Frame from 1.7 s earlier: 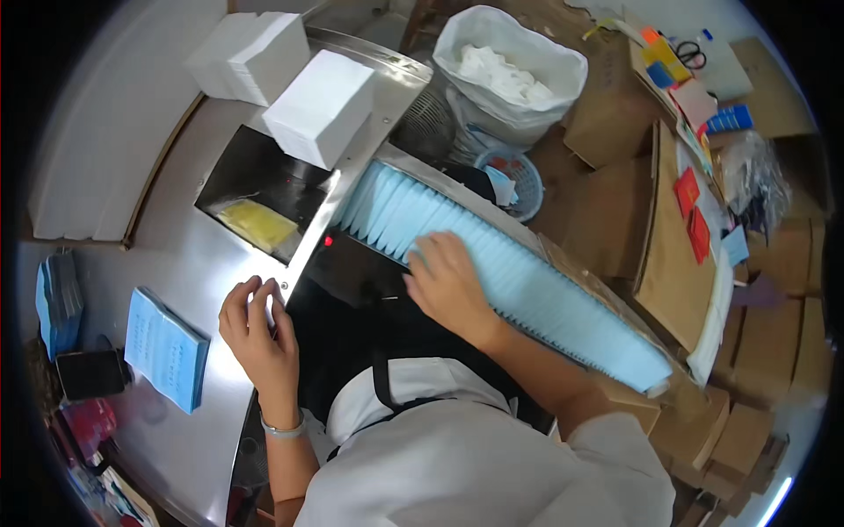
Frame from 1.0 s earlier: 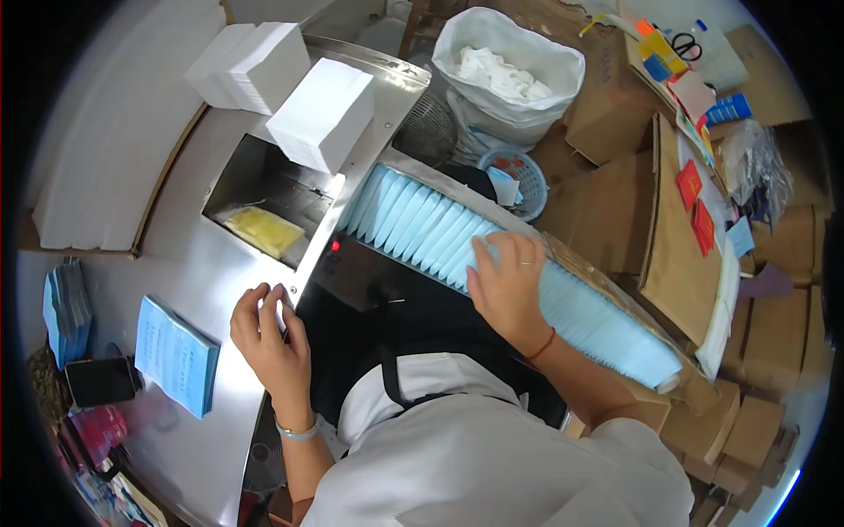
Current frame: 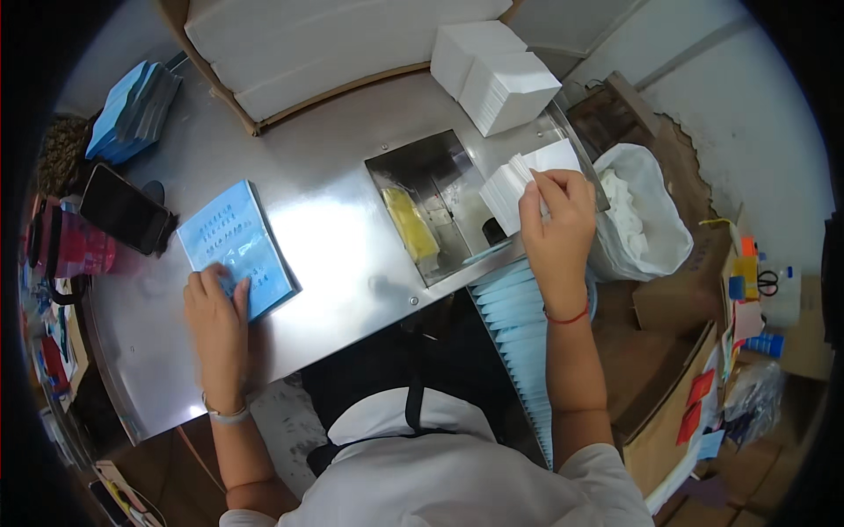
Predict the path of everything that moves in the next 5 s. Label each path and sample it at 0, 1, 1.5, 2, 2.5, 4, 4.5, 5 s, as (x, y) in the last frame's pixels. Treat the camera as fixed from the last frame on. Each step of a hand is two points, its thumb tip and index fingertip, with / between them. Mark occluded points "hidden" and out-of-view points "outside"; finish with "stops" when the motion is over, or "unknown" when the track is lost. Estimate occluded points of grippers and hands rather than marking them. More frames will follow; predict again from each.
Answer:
blue printed plastic sleeve: (237, 252) (373, 263) (373, 303) (401, 266) (422, 209) hidden hidden hidden
blue printed plastic sleeve: hidden (226, 257) (226, 257) (226, 257) (226, 257) (375, 260) (385, 268) (396, 256)
left hand: (231, 282)/(215, 259) (373, 310)/(383, 272) (397, 342)/(357, 296) (381, 305)/(381, 266) (300, 276)/(295, 242) (381, 306)/(371, 282) (412, 294)/(386, 248) (368, 296)/(392, 243)
right hand: (527, 190)/(530, 170) (523, 205)/(524, 182) (538, 214)/(536, 169) (465, 300)/(446, 270) (435, 207)/(441, 203) (401, 272)/(383, 263) (514, 203)/(517, 182) (394, 299)/(378, 283)

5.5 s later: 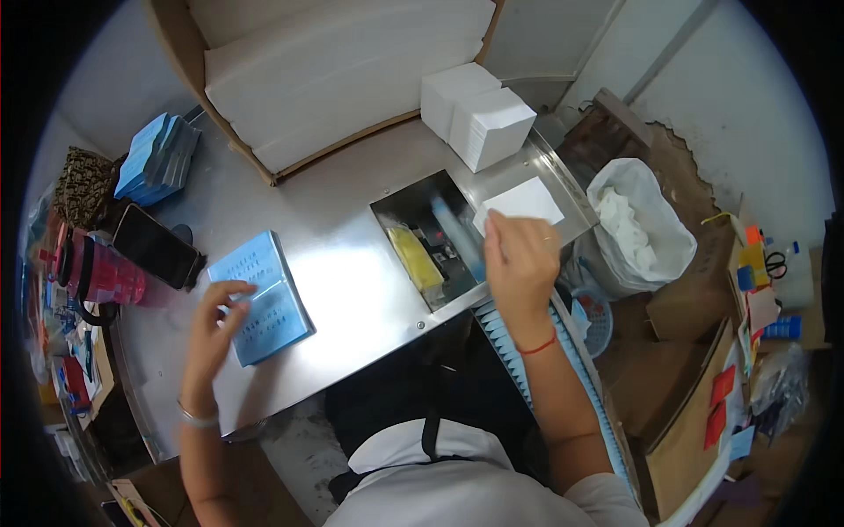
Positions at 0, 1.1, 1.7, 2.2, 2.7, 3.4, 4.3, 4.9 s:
blue printed plastic sleeve: (260, 295) (392, 297) (399, 285) (402, 287) (402, 263) (463, 243) hidden hidden
blue printed plastic sleeve: hidden (262, 291) (262, 291) (262, 291) (262, 291) (262, 289) (399, 295) (408, 288)
stack of white folded tissues: (522, 208) (522, 208) (513, 213) (518, 214) (521, 220) (518, 217) (513, 220) (512, 223)
left hand: (242, 302)/(244, 277) (376, 334)/(372, 299) (413, 316)/(396, 281) (406, 321)/(384, 293) (399, 341)/(419, 294) (259, 313)/(246, 303) (401, 343)/(405, 309) (409, 323)/(387, 296)
right hand: (476, 233)/(481, 222) (407, 331)/(387, 317) (497, 229)/(499, 217) (516, 239)/(514, 208) (400, 293)/(406, 283) (503, 232)/(504, 218) (463, 269)/(456, 248) (514, 241)/(509, 222)

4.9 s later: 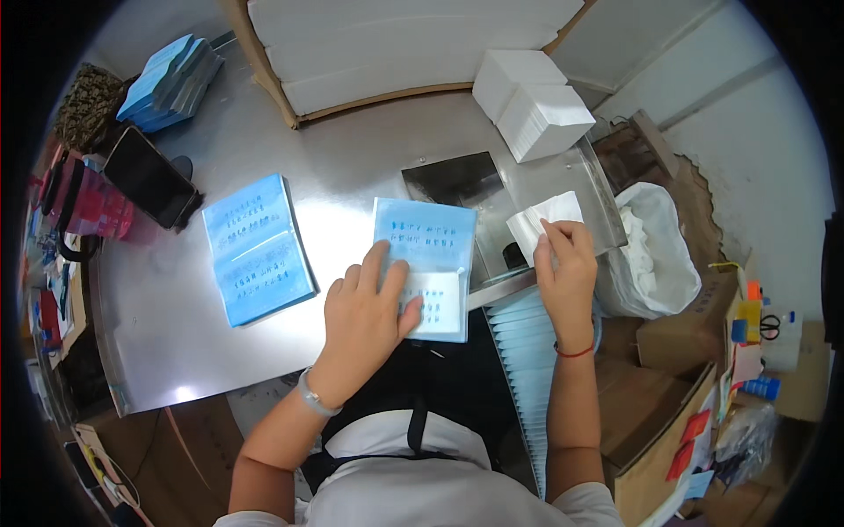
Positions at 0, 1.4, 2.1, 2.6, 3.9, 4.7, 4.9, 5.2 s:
blue printed plastic sleeve: (422, 269) (487, 230) hidden hidden hidden hidden hidden hidden
blue printed plastic sleeve: (257, 249) (260, 248) (405, 272) (407, 280) (459, 214) (484, 203) (484, 203) hidden
stack of white folded tissues: (545, 224) (544, 225) (545, 231) (540, 224) (567, 233) hidden hidden hidden
stack of white folded tissues: (545, 121) (545, 121) (545, 121) (545, 121) (545, 121) (550, 126) (537, 122) (543, 160)
left hand: (417, 308)/(399, 275) (257, 266)/(240, 254) (395, 315)/(393, 292) (437, 306)/(417, 263) (428, 342)/(454, 300) (399, 323)/(402, 314) (397, 327)/(402, 314) (329, 294)/(304, 250)
right hand: (542, 242)/(541, 221) (530, 240)/(535, 223) (431, 284)/(414, 265) (531, 240)/(535, 223) (422, 241)/(427, 234) (558, 98)/(567, 95) (554, 97)/(578, 83) (532, 170)/(550, 143)

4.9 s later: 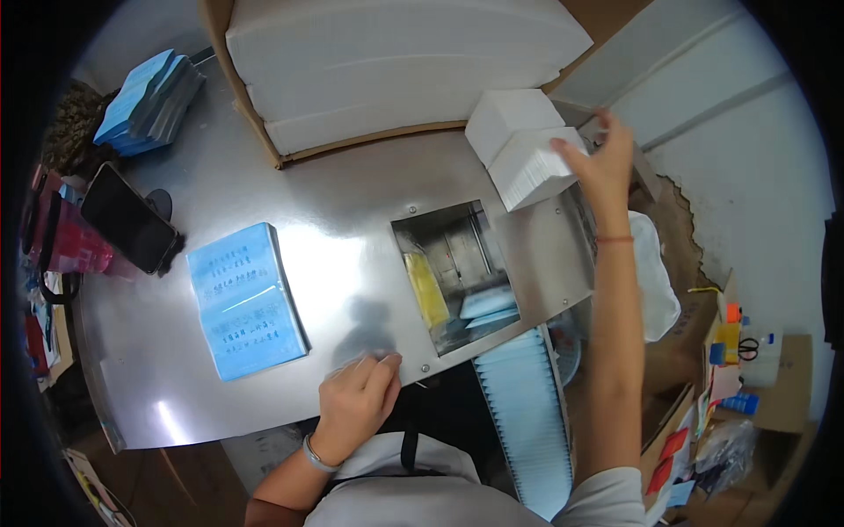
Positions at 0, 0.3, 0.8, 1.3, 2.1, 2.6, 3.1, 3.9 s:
blue printed plastic sleeve: (247, 300) (247, 300) (289, 295) (404, 325) (421, 328) (446, 282) (490, 280) hidden
blue printed plastic sleeve: hidden hidden hidden (253, 296) (253, 296) (253, 296) (284, 286) (405, 322)
stack of white folded tissues: (535, 167) (539, 213) (555, 274) (557, 301) stops
left hand: (389, 373)/(394, 364) (323, 344)/(298, 305) (304, 327)/(290, 316) (372, 356)/(375, 331) (395, 359)/(396, 320) (382, 362)/(375, 324) (303, 330)/(284, 319) (391, 359)/(405, 327)
right hand: (554, 141)/(579, 126) (526, 218)/(547, 191) (560, 263)/(560, 255) (408, 349)/(397, 332) (521, 313)/(519, 287) (471, 274)/(473, 272) (551, 271)/(552, 252) (521, 292)/(522, 270)

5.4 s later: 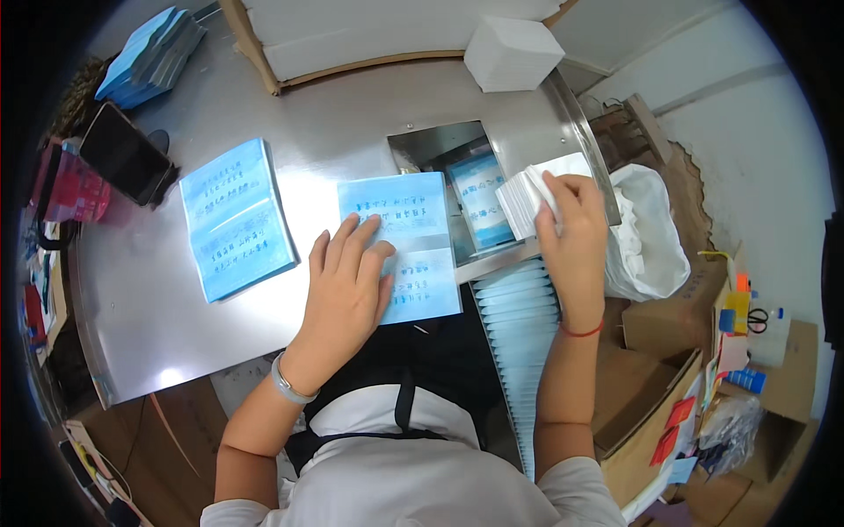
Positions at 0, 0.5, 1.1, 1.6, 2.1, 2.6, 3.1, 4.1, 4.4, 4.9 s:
blue printed plastic sleeve: (400, 248) (380, 240) (391, 253) (413, 218) (478, 202) (478, 202) hidden hidden hidden hidden
blue printed plastic sleeve: (237, 220) (237, 220) (237, 220) (237, 220) (237, 220) (228, 234) (232, 233) (374, 237) (390, 242) (410, 240)
row of blue tissue packs: (518, 343) (518, 343) (518, 343) (518, 343) (518, 343) (559, 365) (532, 351) stops
left hand: (381, 279)/(389, 250) (382, 287)/(383, 261) (409, 286)/(387, 235) (408, 293)/(434, 238) (296, 276)/(294, 229) (232, 304)/(236, 260) (219, 258)/(198, 231) (379, 296)/(395, 268) (401, 278)/(387, 230) (391, 274)/(409, 225)
right hand: (544, 204)/(545, 176) (417, 242)/(406, 224) (542, 204)/(547, 178) (413, 237)/(408, 220) (489, 293)/(482, 282) (492, 298)/(501, 293) (520, 205)/(535, 187) (396, 264)/(382, 245) (527, 208)/(532, 187) (419, 248)/(405, 231)

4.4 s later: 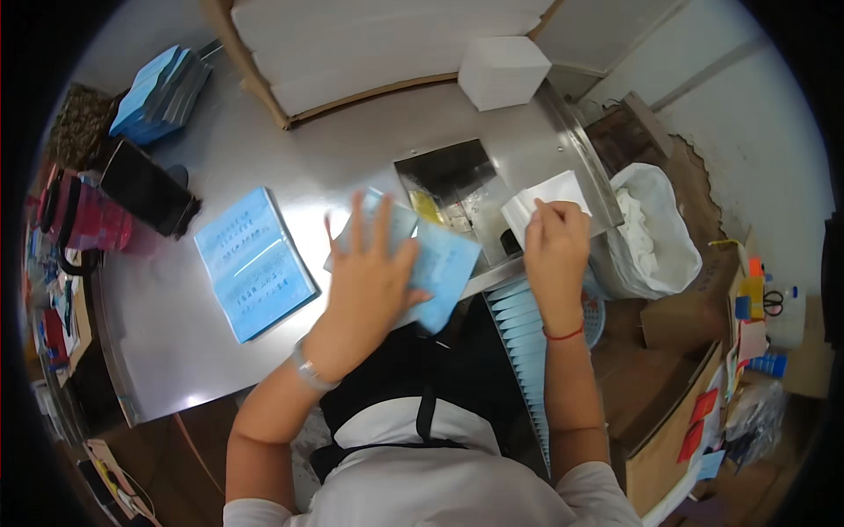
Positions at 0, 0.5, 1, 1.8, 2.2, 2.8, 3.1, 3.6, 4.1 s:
blue printed plastic sleeve: (406, 260) (425, 257) (484, 218) hidden hidden hidden hidden hidden hidden
blue printed plastic sleeve: (255, 263) (255, 263) (253, 255) (400, 265) (400, 260) (414, 259) (419, 257) (458, 220) (458, 220)
blue printed plastic sleeve: hidden hidden hidden (254, 260) (254, 260) (254, 260) (254, 260) (254, 260) (272, 246)
left hand: (419, 294)/(402, 248) (409, 289)/(422, 242) (308, 283)/(279, 246) (390, 303)/(386, 275) (417, 294)/(403, 250) (406, 288)/(395, 257) (395, 305)/(404, 259) (371, 306)/(358, 274) (292, 273)/(272, 268)
right hand: (533, 218)/(536, 198) (433, 263)/(419, 249) (526, 215)/(533, 201) (418, 279)/(404, 260) (522, 219)/(527, 201) (534, 222)/(537, 202) (462, 287)/(449, 264) (489, 208)/(488, 203) (533, 224)/(532, 203)

